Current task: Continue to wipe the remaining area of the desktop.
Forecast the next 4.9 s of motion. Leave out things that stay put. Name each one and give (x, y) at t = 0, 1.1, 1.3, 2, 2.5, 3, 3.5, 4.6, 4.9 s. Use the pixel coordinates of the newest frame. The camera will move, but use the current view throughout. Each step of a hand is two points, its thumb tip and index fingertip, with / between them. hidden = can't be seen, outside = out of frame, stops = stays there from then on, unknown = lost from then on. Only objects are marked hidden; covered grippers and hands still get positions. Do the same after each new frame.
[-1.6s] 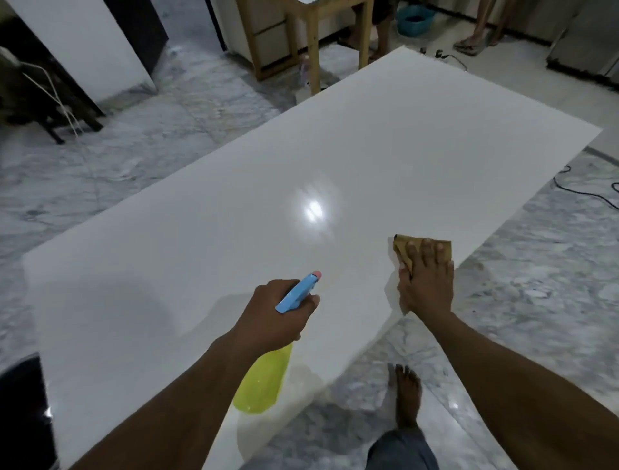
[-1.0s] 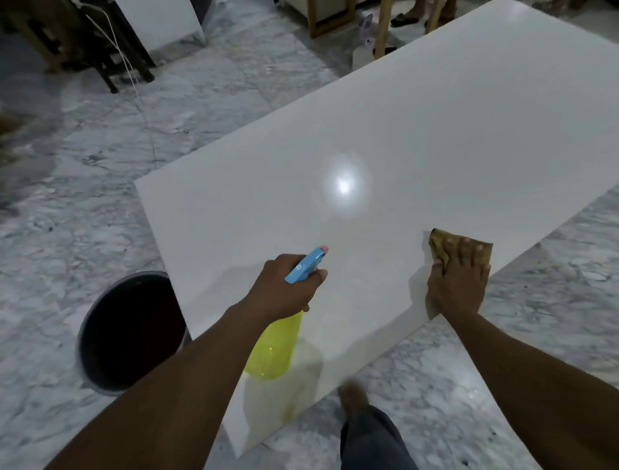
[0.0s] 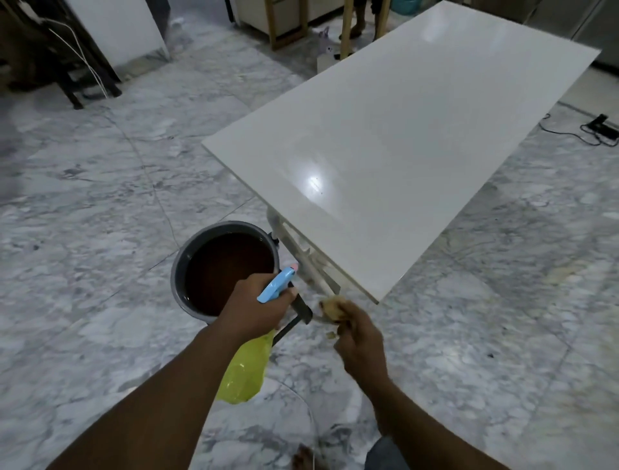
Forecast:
yellow spray bottle with blue trigger head: (254, 344) (304, 343) (308, 337) (506, 166) (552, 80) (579, 47) (600, 26) (555, 66) (521, 99)
folded brown cleaning cloth: (335, 312) (412, 257) (386, 289) (578, 135) (617, 57) outside (591, 48) (566, 81) (535, 115)
left hand: (293, 289)/(286, 300) (339, 299)/(327, 311) (343, 294)/(333, 304) (549, 131)/(529, 142) (598, 56)/(583, 58) (616, 27)/(599, 33) (618, 15)/(610, 18) (571, 52)/(564, 58) (541, 82)/(534, 89)
right hand: (346, 322)/(337, 299) (409, 266)/(414, 249) (383, 309)/(383, 284) (597, 112)/(565, 117) outside/(613, 40) outside/(613, 30) (597, 40)/(593, 44) (559, 83)/(566, 80) (524, 120)/(533, 114)

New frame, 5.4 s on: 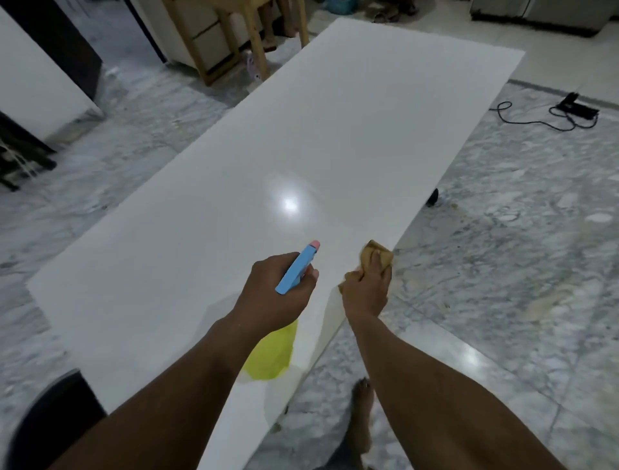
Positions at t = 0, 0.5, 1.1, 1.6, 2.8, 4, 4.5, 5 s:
yellow spray bottle with blue trigger head: (279, 322) outside outside outside outside outside (49, 197) (90, 214)
folded brown cleaning cloth: (373, 260) (287, 384) outside outside outside outside (79, 305) (133, 303)
left hand: (311, 264)/(305, 277) (173, 461)/outside outside outside outside outside (45, 209)/(58, 207) (75, 221)/(110, 228)
right hand: (361, 269)/(375, 251) (271, 396)/(291, 371) outside outside outside outside/(9, 218) (75, 299)/(93, 302) (116, 296)/(146, 302)

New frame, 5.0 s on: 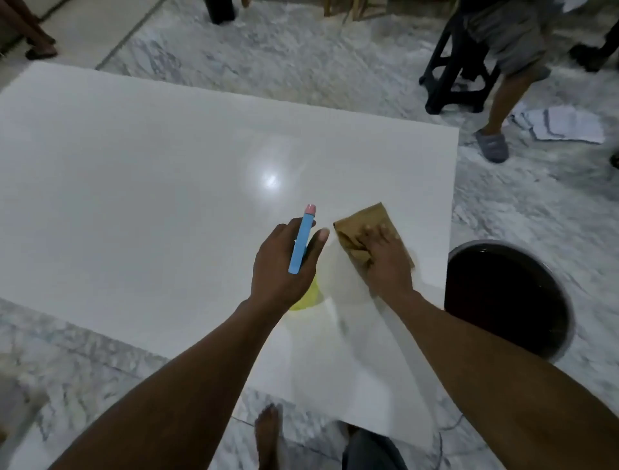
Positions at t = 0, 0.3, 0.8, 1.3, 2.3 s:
yellow spray bottle with blue trigger head: (303, 271) (278, 299) (239, 329) (237, 293) (235, 295)
folded brown cleaning cloth: (368, 235) (345, 314) (324, 358) (337, 264) (317, 316)
left hand: (323, 227)/(312, 226) (294, 265)/(289, 258) (258, 289)/(258, 289) (256, 257)/(253, 248) (243, 265)/(247, 256)
right hand: (372, 254)/(362, 239) (343, 350)/(332, 317) (333, 374)/(320, 358) (335, 287)/(333, 267) (282, 331)/(314, 308)

